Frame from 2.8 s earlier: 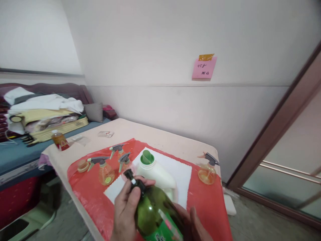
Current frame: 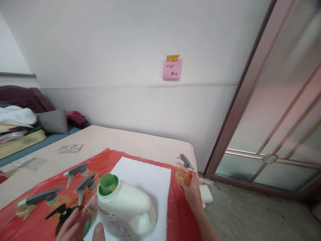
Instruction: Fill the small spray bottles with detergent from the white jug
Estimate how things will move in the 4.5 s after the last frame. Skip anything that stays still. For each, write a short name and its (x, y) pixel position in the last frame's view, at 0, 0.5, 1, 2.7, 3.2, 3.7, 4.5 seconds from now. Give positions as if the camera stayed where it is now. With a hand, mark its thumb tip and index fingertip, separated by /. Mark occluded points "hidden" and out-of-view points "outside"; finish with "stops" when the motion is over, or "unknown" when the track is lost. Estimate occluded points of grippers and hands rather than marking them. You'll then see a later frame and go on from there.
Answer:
clear yellow spray bottle: (183, 177) (183, 176) (178, 185) outside outside outside outside
grey and pink spray head with tube: (186, 161) (185, 161) (194, 159) outside outside outside outside
right hand: (180, 176)/(186, 170) (180, 176)/(184, 168) (181, 188)/(185, 170) unknown

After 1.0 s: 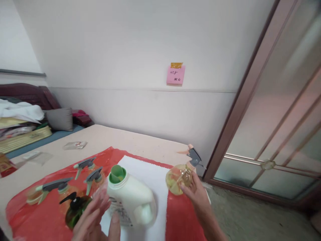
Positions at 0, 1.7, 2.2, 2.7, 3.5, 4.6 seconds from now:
clear yellow spray bottle: (179, 179) outside outside outside (130, 240) (125, 173)
grey and pink spray head with tube: (194, 157) (84, 213) (83, 216) (79, 218) (74, 219) outside
left hand: (119, 211)/(102, 206) (107, 212)/(118, 202) (106, 214)/(117, 202) (104, 211)/(114, 198) (102, 208)/(111, 194) (49, 208)/(67, 197)

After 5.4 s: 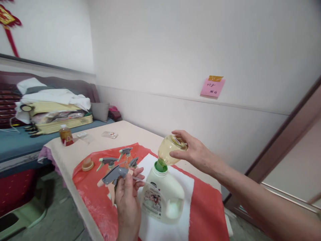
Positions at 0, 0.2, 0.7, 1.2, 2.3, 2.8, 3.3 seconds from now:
clear yellow spray bottle: (171, 149) (181, 158) (190, 204) (196, 219) (179, 226) (172, 226) (136, 197)
grey and pink spray head with tube: (114, 176) (110, 177) (119, 182) (146, 194) (145, 190) (141, 189) (117, 172)
left hand: (129, 172)/(134, 169) (126, 172)/(131, 170) (136, 176)/(140, 171) (164, 193)/(163, 187) (164, 191)/(165, 191) (156, 194)/(155, 191) (133, 175)/(127, 172)
right hand: (171, 150)/(172, 134) (191, 158)/(193, 144) (207, 207)/(199, 193) outside/(206, 206) unknown

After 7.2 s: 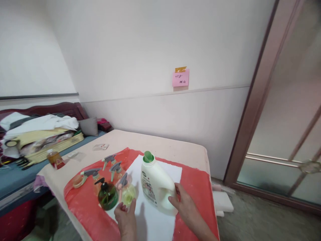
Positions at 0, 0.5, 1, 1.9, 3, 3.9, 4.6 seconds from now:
left hand: (133, 198)/(123, 203) (162, 200)/(159, 206) (164, 205)/(162, 210) (123, 188)/(129, 202) (134, 186)/(140, 206) (132, 183)/(138, 204) (140, 185)/(144, 200)
right hand: (171, 196)/(171, 187) (167, 195)/(170, 189) (170, 192)/(173, 185) (165, 198)/(164, 226) (179, 186)/(174, 213) (179, 186)/(177, 212) (171, 187)/(177, 185)

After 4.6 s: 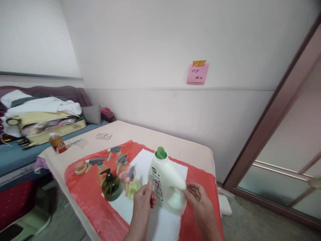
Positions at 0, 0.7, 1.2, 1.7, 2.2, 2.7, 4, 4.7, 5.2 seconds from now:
clear yellow spray bottle: (132, 188) (132, 188) (132, 188) (136, 188) (140, 192) (157, 201) (165, 214) (157, 207) (155, 205)
grey and pink spray head with tube: (131, 174) (131, 174) (131, 174) (131, 173) (134, 173) (143, 177) (156, 170) (139, 173) (125, 168)
white detergent jug: (167, 181) (167, 181) (167, 181) (167, 182) (169, 170) (172, 170) stops
left hand: (152, 181)/(154, 197) (159, 185)/(158, 200) (140, 177)/(137, 172) (133, 174)/(128, 167) (134, 174)/(134, 173) (144, 176)/(141, 175) (146, 178)/(148, 180) (144, 177)/(146, 178) (129, 170)/(133, 169)
right hand: (185, 188)/(189, 186) (183, 189)/(185, 186) (183, 190)/(184, 187) (178, 192)/(177, 185) (180, 179)/(178, 173) (178, 184)/(185, 175) (169, 212)/(163, 189) (166, 201)/(162, 187) (156, 227)/(157, 190)

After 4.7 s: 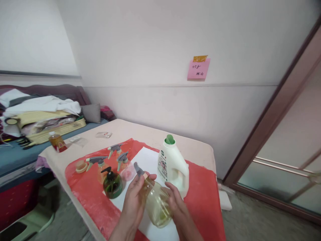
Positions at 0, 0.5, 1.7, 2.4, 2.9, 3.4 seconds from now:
clear yellow spray bottle: (158, 204) (156, 203) (147, 199) stops
grey and pink spray head with tube: (140, 171) (125, 166) (96, 165) (96, 161) (100, 161) (95, 162)
white detergent jug: (173, 167) (173, 167) (173, 167) (173, 166) (179, 172) (210, 203)
left hand: (144, 175)/(147, 176) (130, 168)/(134, 167) (102, 161)/(107, 161) (104, 160)/(108, 159) (106, 160)/(110, 159) (101, 160)/(106, 161)
right hand: (167, 198)/(163, 185) (158, 223)/(158, 188) (162, 207)/(171, 192) (164, 167)/(178, 164) (168, 170)/(181, 157) (186, 202)/(185, 182)

